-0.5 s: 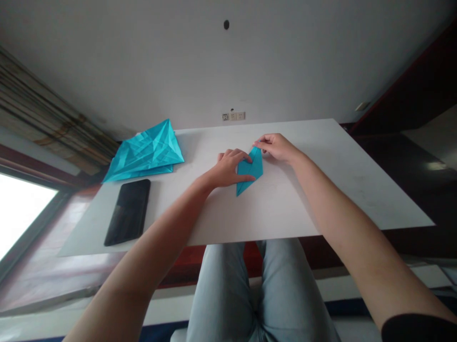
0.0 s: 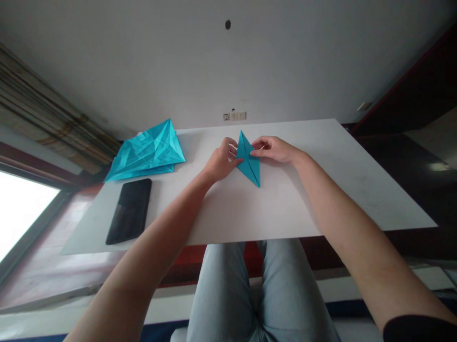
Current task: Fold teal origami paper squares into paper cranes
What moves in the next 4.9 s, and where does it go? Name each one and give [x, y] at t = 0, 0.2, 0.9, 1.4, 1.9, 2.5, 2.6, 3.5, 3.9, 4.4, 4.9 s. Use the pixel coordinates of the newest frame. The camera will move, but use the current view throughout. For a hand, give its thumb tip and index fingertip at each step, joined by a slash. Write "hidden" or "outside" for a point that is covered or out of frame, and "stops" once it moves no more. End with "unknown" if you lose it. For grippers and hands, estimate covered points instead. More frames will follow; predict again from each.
small folded teal origami paper: [248, 160] [246, 161] [248, 147] [246, 145] [241, 144] [240, 143] [240, 143] [241, 150] [245, 153] [246, 157] [247, 158]
left hand: [241, 161]/[238, 149] [239, 156]/[237, 151] [236, 140]/[240, 141] [243, 145]/[237, 142] [235, 130]/[242, 144] [242, 140]/[230, 125] [242, 140]/[232, 126] [234, 130]/[235, 140] [238, 138]/[237, 149] [234, 162]/[239, 155] [239, 162]/[241, 158]
right hand: [248, 153]/[251, 150] [249, 161]/[251, 154] [255, 139]/[256, 138] [248, 142]/[251, 138] [242, 149]/[242, 141] [244, 153]/[245, 135] [244, 153]/[245, 135] [243, 147]/[250, 144] [248, 147]/[246, 143] [251, 155]/[248, 151] [251, 168]/[249, 157]

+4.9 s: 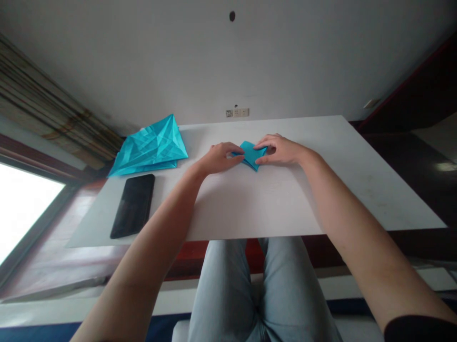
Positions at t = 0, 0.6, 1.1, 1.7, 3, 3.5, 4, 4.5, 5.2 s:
left hand: [242, 159]/[244, 154] [240, 160]/[246, 156] [237, 151]/[240, 141] [238, 149]/[248, 146] [249, 174]/[253, 143] [248, 173]/[252, 135] [254, 172]/[247, 130] [253, 170]/[244, 146] [243, 152]/[239, 148]
right hand: [254, 165]/[252, 154] [254, 163]/[253, 153] [252, 151]/[256, 149] [257, 149]/[252, 149] [252, 154]/[256, 154] [254, 165]/[256, 159] [250, 145]/[258, 155] [257, 162]/[258, 156] [253, 168]/[250, 157]

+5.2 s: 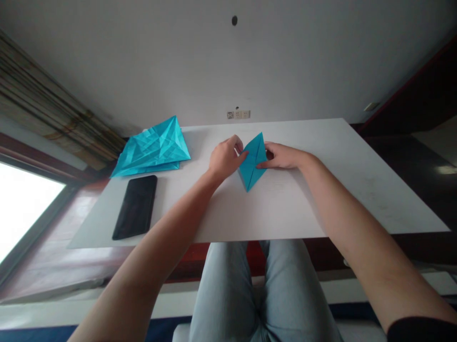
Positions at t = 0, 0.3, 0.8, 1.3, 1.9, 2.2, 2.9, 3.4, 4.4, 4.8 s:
small folded teal origami paper: [252, 161] [255, 163] [257, 165] [252, 173] [254, 168] [256, 169] [253, 155] [246, 158] [253, 147] [249, 163]
left hand: [245, 154]/[241, 150] [254, 155]/[253, 150] [250, 154]/[250, 149] [251, 147]/[247, 150] [246, 163]/[247, 159] [254, 179]/[252, 159] [246, 162]/[238, 148] [253, 143]/[249, 134] [246, 136]/[238, 129] [244, 159]/[245, 154]
right hand: [255, 170]/[252, 158] [255, 170]/[251, 159] [254, 159]/[252, 159] [249, 167]/[252, 165] [252, 161]/[253, 138] [255, 166]/[254, 154] [253, 156]/[263, 152] [250, 150]/[248, 135] [255, 135]/[259, 118] [255, 165]/[251, 160]

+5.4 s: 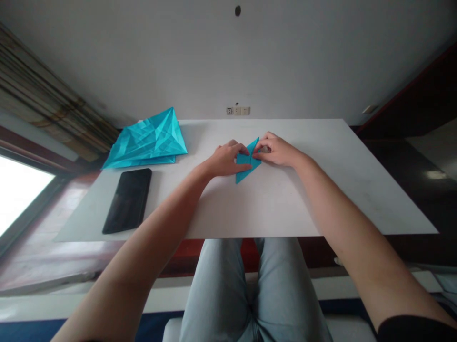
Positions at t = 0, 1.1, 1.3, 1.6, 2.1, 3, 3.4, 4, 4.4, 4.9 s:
small folded teal origami paper: [247, 161] [251, 159] [251, 160] [253, 162] [253, 163] [253, 164] [252, 163] [252, 160] [253, 162] [253, 151]
left hand: [250, 167]/[248, 155] [245, 160]/[248, 156] [245, 161]/[250, 151] [247, 162]/[249, 159] [249, 164]/[245, 157] [248, 164]/[245, 158] [244, 162]/[250, 158] [248, 164]/[244, 152] [249, 168]/[239, 163] [243, 159]/[245, 152]
right hand: [251, 157]/[252, 154] [252, 156]/[252, 153] [253, 156]/[253, 153] [253, 155]/[254, 156] [254, 159]/[255, 157] [252, 163]/[256, 159] [254, 164]/[254, 158] [255, 163]/[256, 153] [256, 168]/[258, 154] [253, 158]/[258, 150]

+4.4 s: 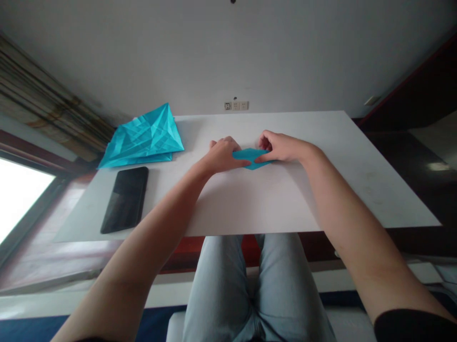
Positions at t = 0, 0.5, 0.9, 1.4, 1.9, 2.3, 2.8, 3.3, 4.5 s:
small folded teal origami paper: [252, 158] [251, 146] [250, 151] [251, 155] [250, 156] stops
left hand: [248, 163]/[238, 159] [242, 155]/[244, 148] [237, 154]/[243, 152] [247, 159]/[247, 157] stops
right hand: [255, 164]/[257, 149] [252, 154]/[256, 145] [252, 162]/[253, 152] [254, 161]/[253, 156] [251, 157]/[251, 153] [251, 155]/[253, 153] [251, 155]/[253, 152] [252, 156]/[253, 151] [253, 161]/[257, 156]

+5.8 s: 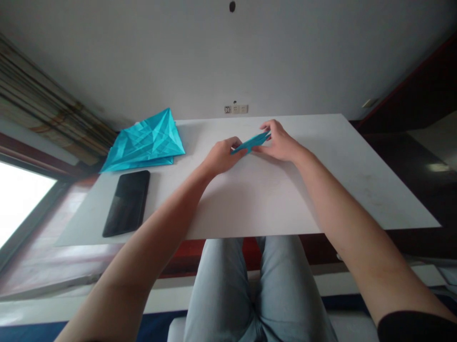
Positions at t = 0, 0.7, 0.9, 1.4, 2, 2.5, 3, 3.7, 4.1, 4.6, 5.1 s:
small folded teal origami paper: [251, 143] [256, 126] [256, 124] [257, 126] [255, 127] [248, 134] [252, 138] [248, 136] [250, 133] [248, 134] [245, 130]
left hand: [245, 151]/[241, 152] [246, 137]/[244, 140] [246, 137]/[240, 122] [247, 137]/[247, 133] [246, 137]/[244, 138] [250, 132]/[238, 129] [246, 134]/[245, 128] [248, 131]/[236, 126] [252, 140]/[244, 126] [249, 140]/[247, 131] [244, 131]/[236, 120]
right hand: [250, 151]/[257, 130] [248, 132]/[254, 131] [248, 131]/[257, 125] [249, 133]/[253, 129] [247, 137]/[251, 132] [250, 134]/[256, 121] [256, 129]/[250, 125] [250, 132]/[254, 123] [249, 139]/[247, 121] [247, 136]/[248, 132] [247, 135]/[250, 132]

